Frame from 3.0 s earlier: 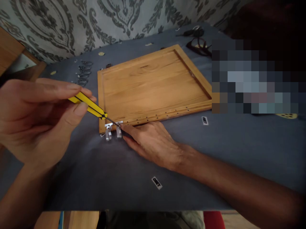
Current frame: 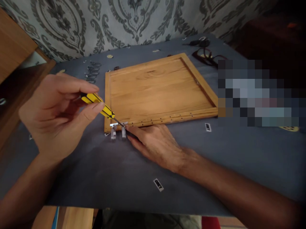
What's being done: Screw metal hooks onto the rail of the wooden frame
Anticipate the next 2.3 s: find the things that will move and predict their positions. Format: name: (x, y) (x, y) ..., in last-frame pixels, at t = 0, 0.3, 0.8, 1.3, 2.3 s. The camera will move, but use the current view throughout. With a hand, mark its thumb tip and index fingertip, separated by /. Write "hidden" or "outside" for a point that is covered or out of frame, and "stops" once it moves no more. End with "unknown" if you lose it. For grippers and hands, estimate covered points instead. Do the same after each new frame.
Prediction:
left hand: (105, 105)/(94, 88) (104, 98)/(95, 80) (103, 99)/(91, 82) (98, 97)/(90, 83) (104, 101)/(90, 80)

